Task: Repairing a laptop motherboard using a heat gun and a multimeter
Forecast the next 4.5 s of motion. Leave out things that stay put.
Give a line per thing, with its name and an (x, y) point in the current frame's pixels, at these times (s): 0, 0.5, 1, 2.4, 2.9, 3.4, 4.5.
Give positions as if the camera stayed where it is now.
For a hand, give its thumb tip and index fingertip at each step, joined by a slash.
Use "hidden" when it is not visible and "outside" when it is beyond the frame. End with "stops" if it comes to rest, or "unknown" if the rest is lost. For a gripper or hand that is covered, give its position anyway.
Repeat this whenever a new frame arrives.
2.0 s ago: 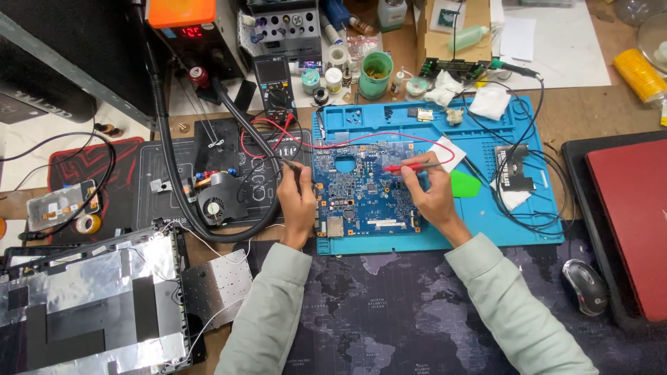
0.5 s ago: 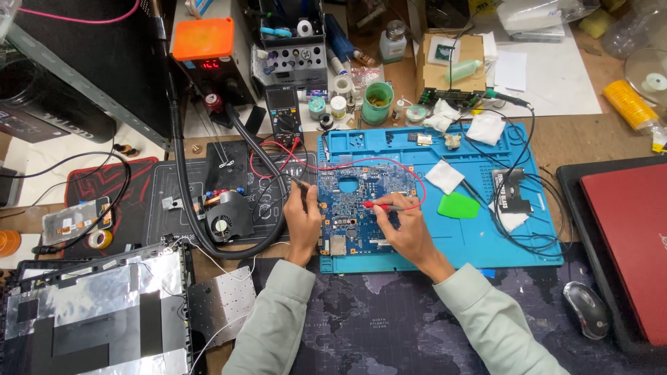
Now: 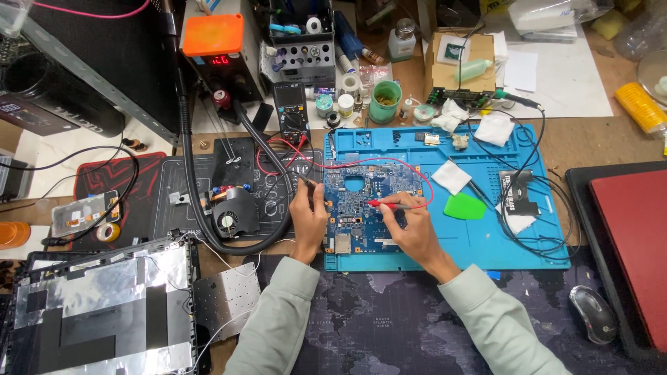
red multimeter probe: (394, 205) (394, 204) (394, 204) (400, 192) stops
right hand: (382, 207)/(380, 204) (382, 208)/(380, 205) (383, 206)/(381, 203) (390, 193)/(389, 194) stops

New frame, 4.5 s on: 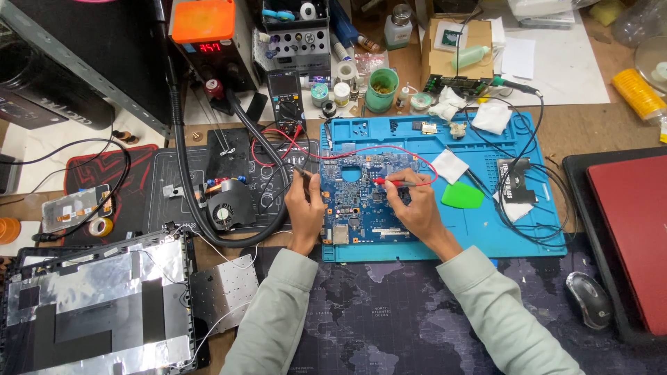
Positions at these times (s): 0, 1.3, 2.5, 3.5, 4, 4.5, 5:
red multimeter probe: (397, 182) (394, 190) (390, 201) stops
black multimeter probe: (304, 173) (323, 191) (326, 202) (331, 206) stops
left hand: (315, 174)/(320, 184) (335, 186)/(340, 186) (339, 200)/(338, 196) (346, 203)/(346, 203) stops
right hand: (388, 183)/(387, 184) (384, 191)/(382, 188) (381, 204)/(380, 198) (379, 207)/(376, 204) stops

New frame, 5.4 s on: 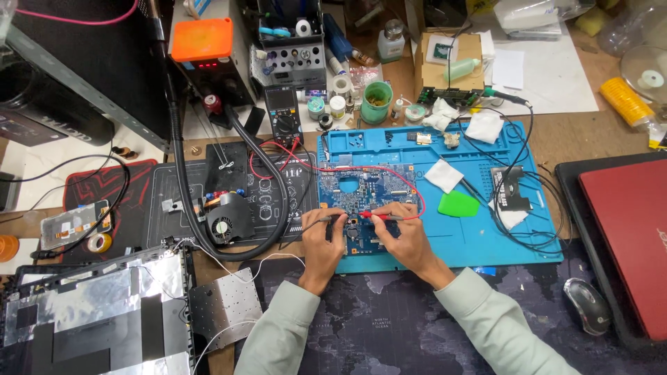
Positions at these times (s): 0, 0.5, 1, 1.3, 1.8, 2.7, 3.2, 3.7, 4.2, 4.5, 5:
red multimeter probe: (384, 217) (385, 217) (385, 216) (385, 216) (386, 217) (442, 203) (437, 206) stops
black multimeter probe: (328, 218) (329, 218) (331, 219) (331, 218) (331, 219) (369, 206) (380, 202) (384, 200) stops
left hand: (343, 214)/(345, 216) (344, 215)/(345, 216) (345, 216)/(346, 217) (346, 215)/(347, 216) (345, 216)/(347, 217) (382, 207)/(383, 206) (395, 201)/(395, 203) stops
right hand: (375, 217)/(372, 215) (374, 217)/(372, 215) (374, 217)/(372, 216) (374, 217)/(373, 216) (375, 218)/(373, 216) (438, 203)/(432, 199) (430, 206)/(428, 201) stops

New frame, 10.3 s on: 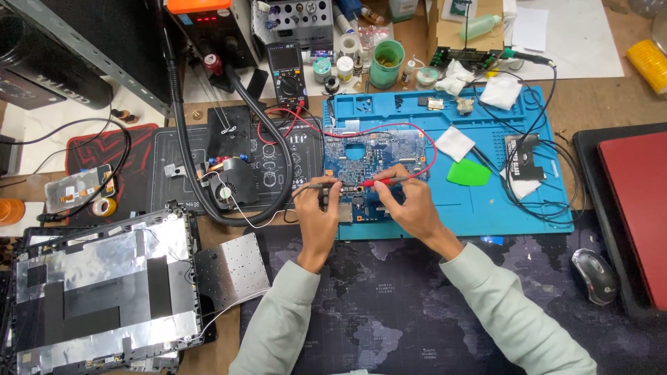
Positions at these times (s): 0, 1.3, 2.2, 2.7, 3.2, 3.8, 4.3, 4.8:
red multimeter probe: (382, 181) (368, 171) (368, 172) (368, 171) (368, 171) (366, 168) (368, 169) (377, 168)
right hand: (376, 184)/(372, 181) (360, 175)/(358, 179) (359, 175)/(358, 179) (359, 174)/(358, 178) (359, 175)/(358, 178) (358, 175)/(356, 178) (359, 174)/(357, 176) (370, 161)/(367, 177)

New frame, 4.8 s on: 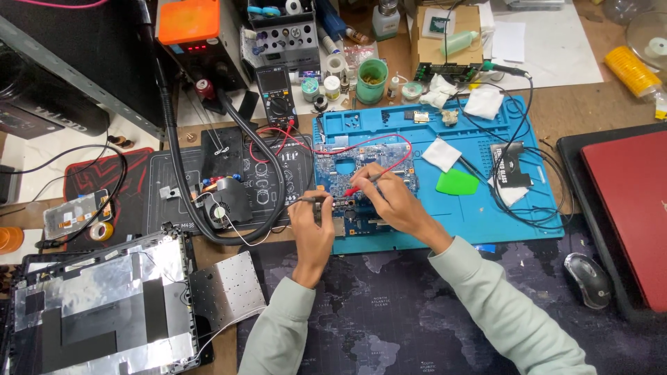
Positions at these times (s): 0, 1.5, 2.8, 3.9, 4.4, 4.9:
red multimeter probe: (365, 182) (437, 167) (448, 140) (421, 130) (406, 143) (397, 150)
black multimeter probe: (313, 199) (431, 179) (444, 151) (406, 144) (394, 159) (387, 167)
blue laptop motherboard: (365, 191) (365, 191) (349, 180) (388, 234) (380, 212) (375, 199)
left hand: (328, 197)/(332, 198) (395, 237)/(388, 211) (316, 207)/(316, 206) (336, 239)/(335, 229) (339, 235)/(334, 223) (345, 238)/(315, 237)
right hand: (357, 176)/(355, 191) (430, 143)/(422, 162) (444, 128)/(424, 128) (413, 136)/(400, 127) (395, 152)/(379, 144) (387, 161)/(372, 151)

